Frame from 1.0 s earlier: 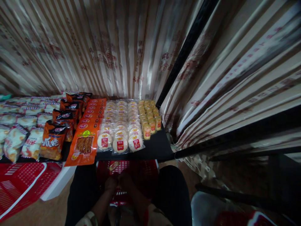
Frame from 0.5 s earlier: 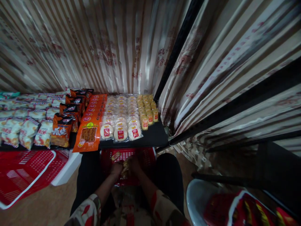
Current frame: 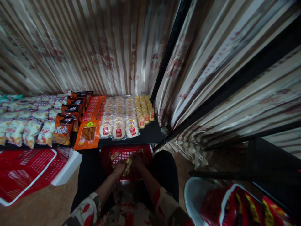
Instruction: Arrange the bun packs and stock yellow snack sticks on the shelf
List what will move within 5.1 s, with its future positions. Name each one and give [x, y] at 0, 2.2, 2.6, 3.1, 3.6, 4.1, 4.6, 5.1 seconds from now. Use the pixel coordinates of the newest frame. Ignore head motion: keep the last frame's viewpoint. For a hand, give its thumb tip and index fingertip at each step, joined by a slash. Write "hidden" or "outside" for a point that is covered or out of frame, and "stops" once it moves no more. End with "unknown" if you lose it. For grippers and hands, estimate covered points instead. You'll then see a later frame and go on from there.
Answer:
small yellow snack pack: [128, 163] [135, 158] [136, 155] [139, 151] [142, 146] [144, 140] [148, 131] [149, 126]
left hand: [125, 165]/[127, 165] [133, 162]/[135, 159] [133, 159]/[135, 158] [137, 161]/[138, 154] [145, 150]/[142, 151] [145, 144]/[145, 145] [148, 135]/[149, 133] [146, 133]/[147, 128]

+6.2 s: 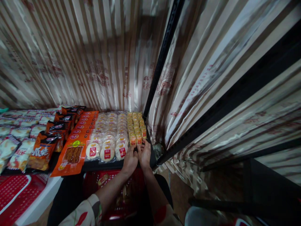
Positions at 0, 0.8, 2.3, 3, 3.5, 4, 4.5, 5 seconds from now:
small yellow snack pack: hidden hidden hidden hidden [113, 194] [114, 192] [116, 191] [120, 190]
left hand: [135, 153]/[137, 146] [135, 155]/[139, 149] [113, 187]/[114, 189] [111, 194]/[112, 196] [110, 191]/[111, 191] [108, 189]/[109, 189] [109, 193]/[110, 185] [116, 201]/[117, 191]
right hand: [139, 144]/[141, 140] [140, 148]/[140, 144] [112, 204]/[110, 207] [115, 203]/[112, 204] [119, 198]/[114, 197] [122, 192]/[116, 190] [126, 190]/[120, 188] [127, 180]/[121, 182]

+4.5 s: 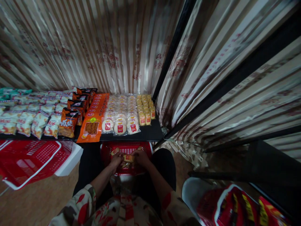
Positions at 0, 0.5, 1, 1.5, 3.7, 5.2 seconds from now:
small yellow snack pack: [128, 158] [132, 157] [138, 154] [141, 149] [156, 127] [156, 117]
left hand: [123, 159]/[124, 154] [129, 164]/[129, 158] [135, 163]/[133, 156] [143, 154]/[138, 152] [150, 136]/[153, 133] [154, 127]/[152, 122]
right hand: [137, 158]/[131, 156] [138, 151]/[133, 152] [141, 147]/[141, 143] [146, 145]/[146, 140] unknown

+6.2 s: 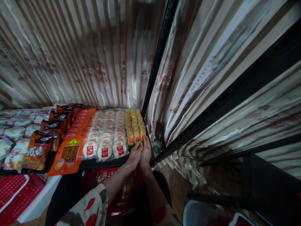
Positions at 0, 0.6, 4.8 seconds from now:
left hand: [142, 145]/[142, 141] [140, 156]/[143, 155] unknown
right hand: [143, 145]/[143, 137] [141, 156]/[139, 148] [116, 183]/[117, 178]

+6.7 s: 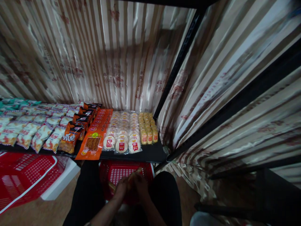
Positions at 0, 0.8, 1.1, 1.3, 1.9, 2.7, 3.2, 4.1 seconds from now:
small yellow snack pack: [132, 178] [133, 177] [134, 176] [136, 174] [144, 167] [148, 152] [148, 147] [146, 144]
left hand: [130, 179]/[131, 180] [133, 179]/[131, 181] [134, 182]/[132, 182] [134, 181]/[134, 179] [141, 173]/[141, 170] [144, 157]/[146, 154] [145, 153]/[145, 149] [145, 151]/[144, 146]
right hand: [133, 174]/[132, 174] [136, 173]/[135, 171] [138, 173]/[137, 171] [140, 173]/[138, 171] [146, 172]/[146, 165] [148, 158]/[151, 150] [148, 153]/[150, 145] [147, 151]/[147, 145]

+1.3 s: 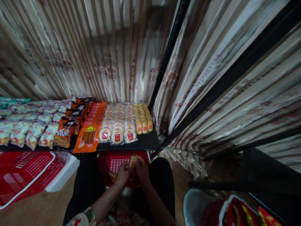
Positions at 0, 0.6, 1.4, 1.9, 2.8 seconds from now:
small yellow snack pack: [133, 161] [140, 155] [143, 140] [143, 136] [142, 133]
left hand: [131, 168]/[131, 166] [137, 161]/[137, 157] [139, 146]/[141, 143] [140, 142]/[140, 138] [141, 140]/[140, 135]
right hand: [136, 161]/[135, 159] [142, 159]/[142, 153] [143, 147]/[146, 139] [143, 142]/[145, 134] [143, 140]/[143, 135]

